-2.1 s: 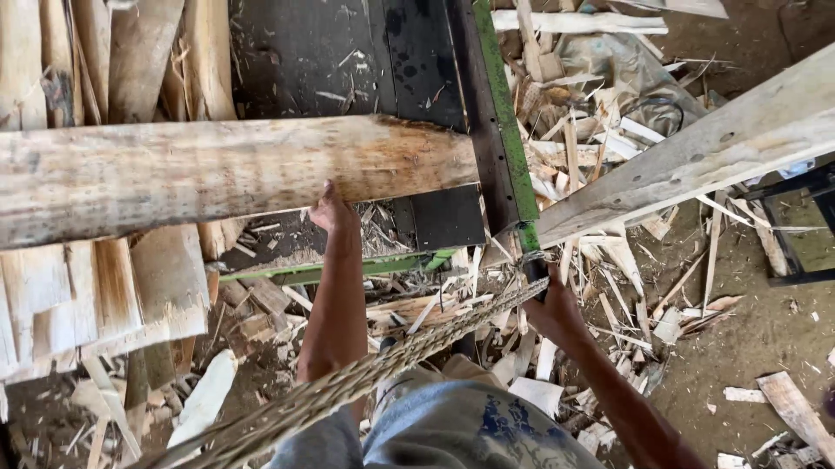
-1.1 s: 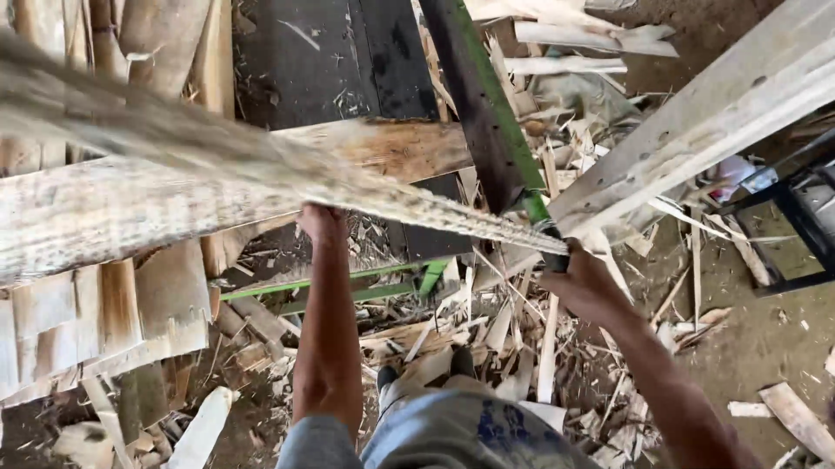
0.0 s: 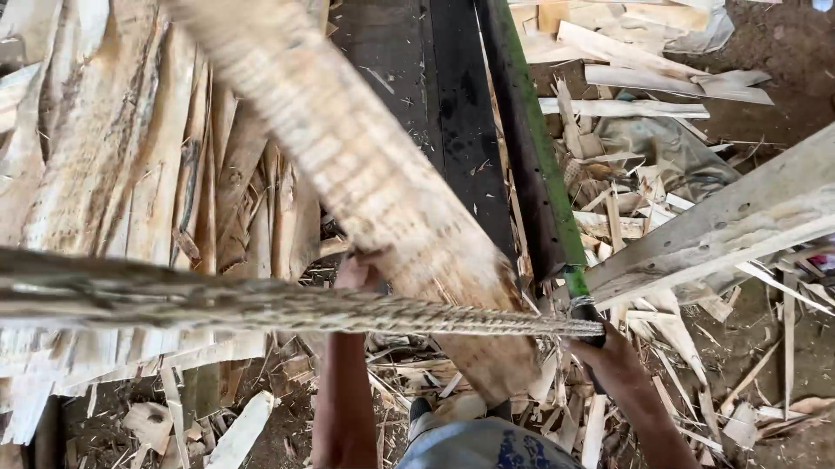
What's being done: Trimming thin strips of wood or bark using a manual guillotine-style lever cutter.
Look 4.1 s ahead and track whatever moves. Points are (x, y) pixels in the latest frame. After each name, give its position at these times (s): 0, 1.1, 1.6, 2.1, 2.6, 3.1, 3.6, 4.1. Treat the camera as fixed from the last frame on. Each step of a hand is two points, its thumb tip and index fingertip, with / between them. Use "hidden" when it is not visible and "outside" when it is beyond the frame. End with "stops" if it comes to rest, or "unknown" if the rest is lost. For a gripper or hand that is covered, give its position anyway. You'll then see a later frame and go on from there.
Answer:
green cutter lever with blade and black handle: (535, 163) (533, 163) (538, 162) (538, 162) (538, 162) (538, 162) (553, 157) (541, 155)
speckled veneer sheet with tapered end: (359, 169) (407, 184) (375, 215) (159, 314) (351, 189) (449, 201) (460, 193) (470, 165)
left hand: (366, 264)/(375, 261) (361, 311)/(360, 299) (219, 411)/(227, 385) (149, 463)/(71, 456) (357, 303)/(349, 328) (414, 340)/(417, 333) (439, 303)/(435, 296) (450, 260)/(447, 256)
right hand: (562, 340)/(581, 313) (568, 346)/(567, 331) (417, 254)/(440, 208) (228, 242)/(232, 206) (387, 182)/(422, 141) (506, 353)/(510, 349) (601, 333)/(584, 309) (570, 339)/(583, 303)

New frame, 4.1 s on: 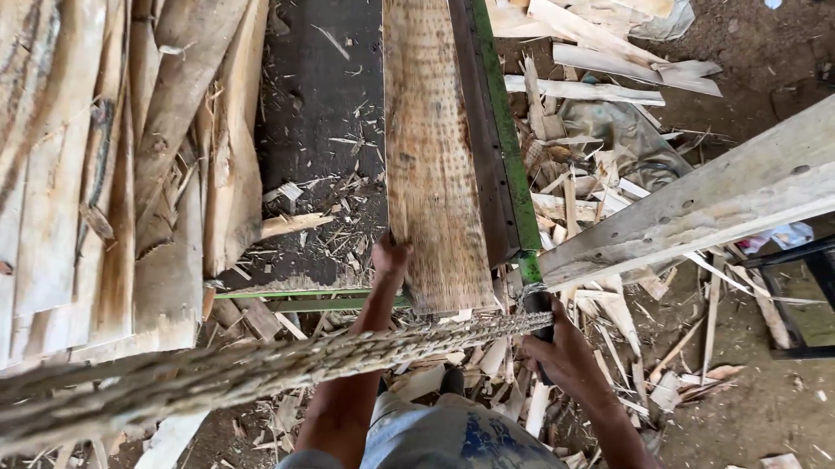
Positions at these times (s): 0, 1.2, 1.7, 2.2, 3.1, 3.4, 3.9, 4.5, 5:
green cutter lever with blade and black handle: (498, 143) (483, 154) (481, 167) (489, 155) (486, 146) (487, 148) (492, 145) (509, 155) (498, 150)
speckled veneer sheet with tapered end: (431, 143) (419, 150) (418, 155) (419, 135) (419, 135) (420, 134) (415, 137) (414, 150) (396, 171)
left hand: (406, 246)/(403, 241) (395, 235)/(396, 230) (395, 228)/(388, 229) (544, 288)/(549, 268) (501, 278)/(509, 266) (414, 251)/(374, 239) (383, 228)/(382, 231) (373, 240)/(370, 242) (363, 275)/(363, 278)
right hand: (521, 337)/(537, 298) (521, 330)/(536, 296) (521, 343)/(526, 308) (514, 327)/(527, 303) (518, 337)/(527, 310) (519, 345)/(522, 317) (522, 344)/(533, 314) (529, 343)/(539, 317) (488, 311)/(482, 297)

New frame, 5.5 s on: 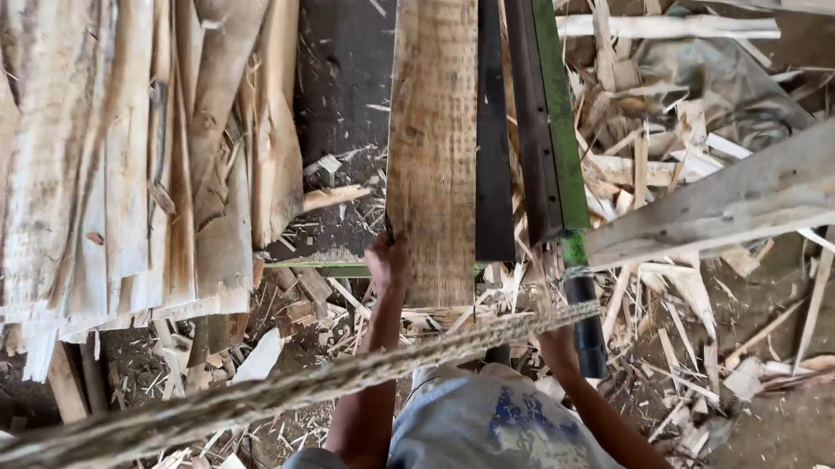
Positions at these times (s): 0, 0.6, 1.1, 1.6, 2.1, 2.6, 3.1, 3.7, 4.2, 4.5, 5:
green cutter lever with blade and black handle: (547, 124) (547, 124) (538, 123) (534, 120) (537, 120) (539, 124) (532, 129) (523, 131) (553, 137) stops
speckled veneer sheet with tapered end: (433, 137) (495, 134) (467, 145) (462, 130) (470, 108) (475, 114) (468, 123) (460, 121) (453, 156) (448, 163) (446, 160)
thin wood offcut strip: hidden hidden hidden hidden hidden hidden hidden hidden (520, 196) (517, 179) (508, 259)
left hand: (403, 232)/(405, 242) (465, 278)/(444, 270) (441, 291)/(438, 290) (454, 266)/(432, 250) (460, 229)/(451, 219) (460, 221)/(447, 208) (453, 222)/(445, 214) (454, 226)/(433, 214) (435, 276)/(423, 266) (429, 273)/(422, 270) (423, 242)/(424, 237)
right hand: (531, 323)/(534, 315) (618, 298)/(577, 292) (561, 322)/(568, 293) (553, 310)/(567, 289) (554, 313)/(572, 279) (554, 312)/(571, 286) (568, 302)/(574, 273) (542, 311)/(551, 295) (550, 335)/(556, 328) (511, 253)/(502, 264) (536, 317)/(547, 300)

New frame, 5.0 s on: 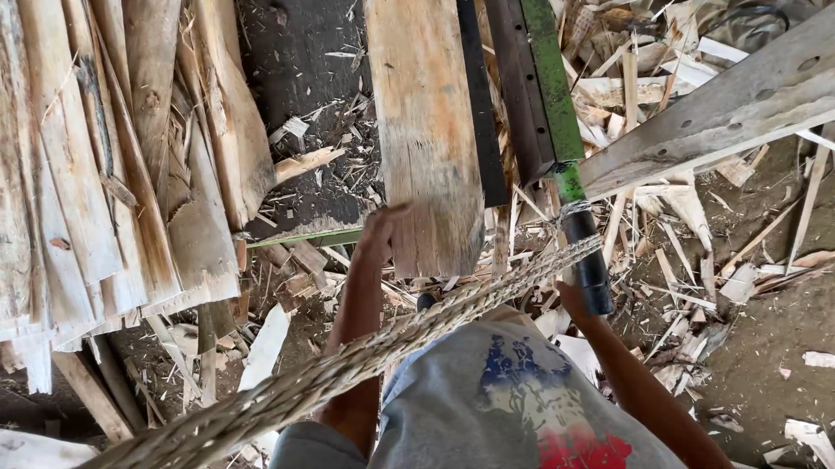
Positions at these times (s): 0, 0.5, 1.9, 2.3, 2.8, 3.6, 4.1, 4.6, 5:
speckled veneer sheet with tapered end: (424, 117) (422, 111) (342, 122) (354, 137) (359, 161) (328, 187) (236, 173) (16, 389) outside
left hand: (410, 208)/(411, 203) (412, 174)/(410, 168) (393, 231)/(394, 226) (387, 268)/(383, 258) (388, 258)/(381, 240) (372, 302)/(347, 270) (328, 325)/(290, 299) (126, 445)/(82, 444) (78, 451)/(66, 457)
right hand: (536, 271)/(545, 252) (470, 263)/(474, 223) (473, 283)/(467, 283) (455, 314)/(452, 307) (453, 306)/(450, 279) (422, 288)/(420, 260) (391, 300)/(391, 245) (248, 351)/(227, 304) (97, 416)/(115, 367)

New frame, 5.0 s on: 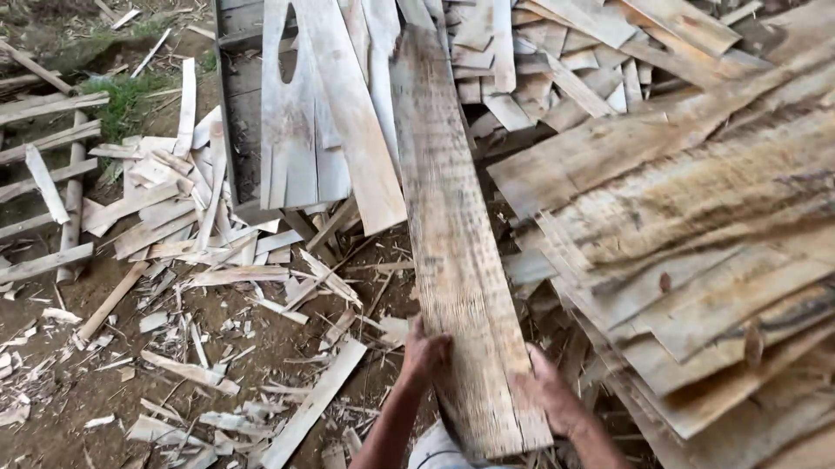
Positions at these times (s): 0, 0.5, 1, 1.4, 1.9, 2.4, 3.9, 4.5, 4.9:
speckled veneer sheet with tapered end: (454, 241) (455, 218) (398, 157) (474, 144) stops
rough veneer sheet with wavy dark edges: (718, 189) (718, 189) (718, 189) (718, 189) (718, 189) (740, 215) (825, 274) (830, 327) outside
left hand: (448, 335)/(426, 309) (442, 292)/(432, 271) (373, 184)/(345, 177) (502, 360)/(502, 352) (613, 363)/(615, 335) (630, 292)/(607, 264) (649, 350)/(649, 347) (654, 387)/(665, 382) (683, 442)/(687, 436)
right hand: (508, 376)/(519, 343) (500, 404)/(527, 375) (441, 229)/(469, 195) (494, 299)/(507, 272) (664, 443)/(695, 426) (661, 379)/(677, 361) (714, 397)/(757, 446) (711, 458)/outside outside

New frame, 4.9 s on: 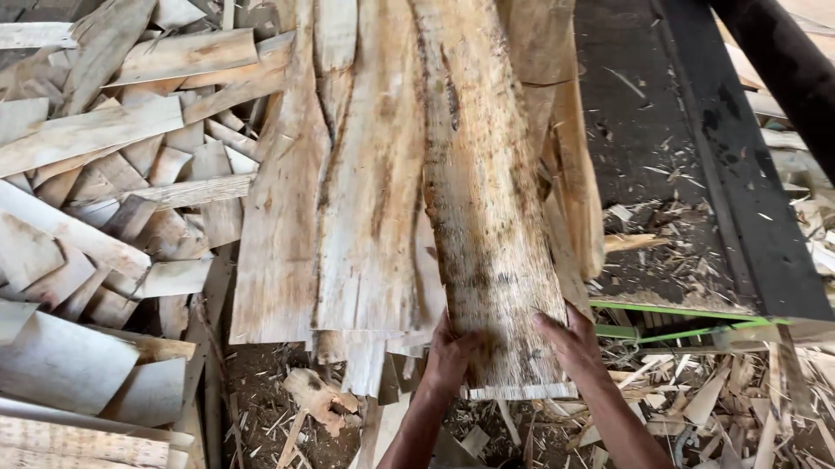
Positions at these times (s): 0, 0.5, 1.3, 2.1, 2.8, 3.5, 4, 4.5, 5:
green cutter lever with blade and black handle: (783, 65) (783, 65) (783, 65) (783, 65) (783, 65) (783, 65) outside outside outside
rough veneer sheet with wavy dark edges: (483, 189) (608, 198) (753, 255) outside (778, 196) (782, 170) (701, 187) (744, 180) (760, 176)
broad veneer sheet with brown bark edges: hidden (491, 187) (528, 187) stops
left hand: (477, 329)/(473, 317) (545, 326)/(523, 288) (659, 338)/(642, 320) (650, 281)/(669, 286) (621, 329)/(631, 329) (616, 330)/(622, 326) (622, 348)/(600, 343) (665, 333)/(622, 321) (673, 321)/(646, 312)
right hand: (538, 315)/(561, 292) (522, 404)/(554, 332) (671, 458)/(670, 438) (774, 388)/(768, 358) (738, 357)/(730, 332) (788, 342)/(753, 319) outside outside outside

